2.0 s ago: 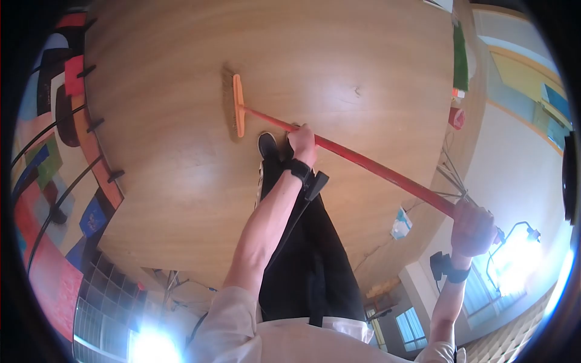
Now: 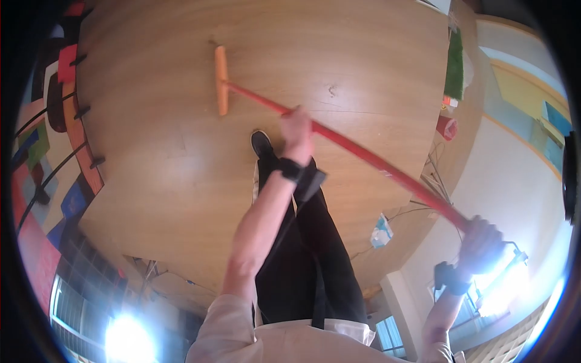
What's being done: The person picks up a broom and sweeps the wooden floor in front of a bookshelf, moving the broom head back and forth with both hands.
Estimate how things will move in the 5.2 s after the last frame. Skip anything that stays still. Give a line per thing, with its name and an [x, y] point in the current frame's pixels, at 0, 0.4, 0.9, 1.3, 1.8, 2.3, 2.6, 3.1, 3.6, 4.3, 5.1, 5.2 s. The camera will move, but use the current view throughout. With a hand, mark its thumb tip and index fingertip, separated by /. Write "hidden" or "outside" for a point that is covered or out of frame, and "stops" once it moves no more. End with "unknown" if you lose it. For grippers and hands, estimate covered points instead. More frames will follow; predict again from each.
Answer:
broom with red handle and orange head: [325, 132] [238, 158] [252, 158] [403, 129] [451, 128] [435, 147] [404, 148] [406, 154] [392, 198] [392, 229] [392, 222] [389, 218]
left hand: [302, 112]/[302, 117] [223, 134]/[221, 137] [232, 130]/[230, 134] [362, 108]/[362, 109] [431, 111]/[427, 114] [417, 122]/[413, 123] [382, 117]/[376, 116] [376, 121]/[373, 122] [365, 163]/[363, 166] [365, 194]/[364, 197] [368, 180]/[367, 181] [366, 180]/[365, 182]
right hand: [489, 244]/[482, 248] [343, 266]/[348, 270] [374, 256]/[371, 264] [506, 195]/[496, 207] [533, 200]/[531, 207] [475, 240]/[480, 228] [431, 235]/[437, 219] [433, 248]/[429, 250] [421, 281]/[410, 286] [415, 296]/[407, 301] [408, 285]/[404, 288] [405, 287]/[400, 289]

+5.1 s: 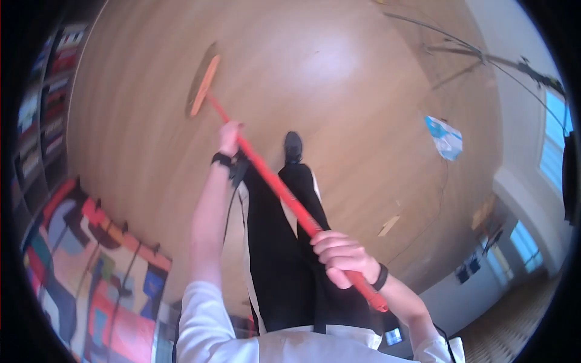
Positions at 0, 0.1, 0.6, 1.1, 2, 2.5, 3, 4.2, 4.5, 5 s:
broom with red handle and orange head: [250, 152] [250, 148] [281, 166] [269, 183] [231, 178] [225, 186] [258, 137] [261, 39] [224, 88] [154, 175]
left hand: [237, 122]/[240, 123] [243, 122]/[247, 124] [281, 138]/[281, 141] [279, 147]/[274, 150] [244, 138]/[244, 141] [255, 180]/[249, 166] [268, 145]/[265, 123] [193, 109]/[209, 88] [164, 176]/[178, 152] [125, 246]/[131, 229]
right hand: [330, 265]/[335, 269] [334, 268]/[340, 270] [364, 302]/[371, 301] [331, 339]/[344, 334] [265, 312]/[272, 316] [280, 331]/[268, 328] [297, 174]/[298, 152] [290, 16]/[295, 16] [261, 51]/[266, 50] [184, 138]/[190, 133]

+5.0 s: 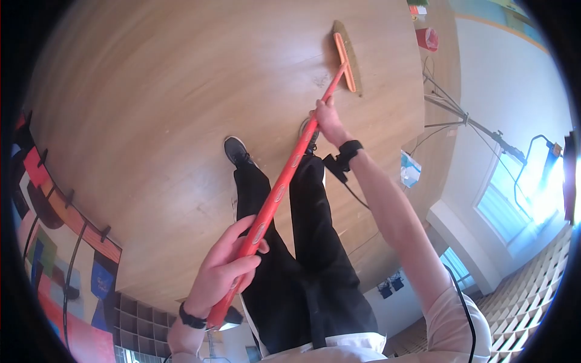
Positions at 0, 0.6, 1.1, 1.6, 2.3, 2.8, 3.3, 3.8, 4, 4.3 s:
broom with red handle and orange head: [308, 133] [278, 165] [482, 244] [454, 255] [139, 355] [87, 331] [79, 302] [86, 279] [91, 278] [95, 275]
left hand: [256, 261]/[257, 220] [216, 327]/[210, 279] [470, 356]/[475, 347] outside [171, 331]/[172, 327] [110, 321]/[110, 315] [77, 285]/[84, 282] [83, 257]/[84, 258] [87, 257]/[89, 257] [92, 255]/[94, 254]
right hand: [318, 102]/[320, 100] [287, 127]/[299, 117] [445, 191]/[449, 163] [431, 265]/[426, 249] [133, 354]/[131, 348] [91, 334]/[88, 332] [86, 330]/[83, 327] [95, 309]/[89, 303] [102, 305]/[96, 302] [105, 302]/[99, 300]

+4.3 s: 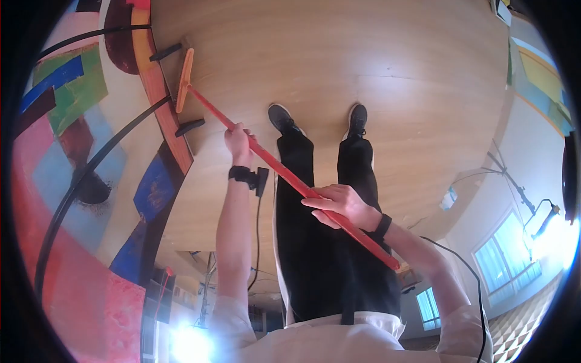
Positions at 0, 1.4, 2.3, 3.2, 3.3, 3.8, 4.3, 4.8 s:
broom with red handle and orange head: [263, 154] [404, 154] [364, 155] [485, 139] [479, 142] [427, 150] [449, 145] [513, 144]
left hand: [241, 124]/[238, 125] [364, 124]/[365, 128] [296, 122]/[296, 125] [443, 112]/[444, 114] [437, 116]/[438, 119] [370, 120]/[371, 122] [393, 119]/[391, 118] [488, 124]/[489, 125]
right hand: [319, 211]/[309, 202] [492, 227]/[483, 215] [472, 225]/[468, 226] [540, 194]/[532, 197] [538, 197]/[527, 200] [500, 202]/[493, 202] [513, 187]/[508, 192] [550, 189]/[544, 194]

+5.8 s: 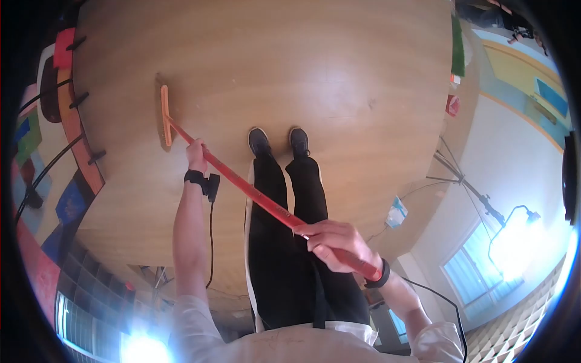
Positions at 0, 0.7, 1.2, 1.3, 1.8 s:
broom with red handle and orange head: [216, 163] [365, 148] [415, 151] [400, 155] [303, 170]
left hand: [203, 141]/[202, 144] [319, 125]/[321, 129] [367, 124]/[369, 128] [350, 127]/[351, 131] [267, 134]/[266, 136]
right hand: [315, 245]/[317, 246] [471, 212]/[462, 218] [510, 215]/[498, 217] [504, 222]/[492, 220] [415, 247]/[418, 246]

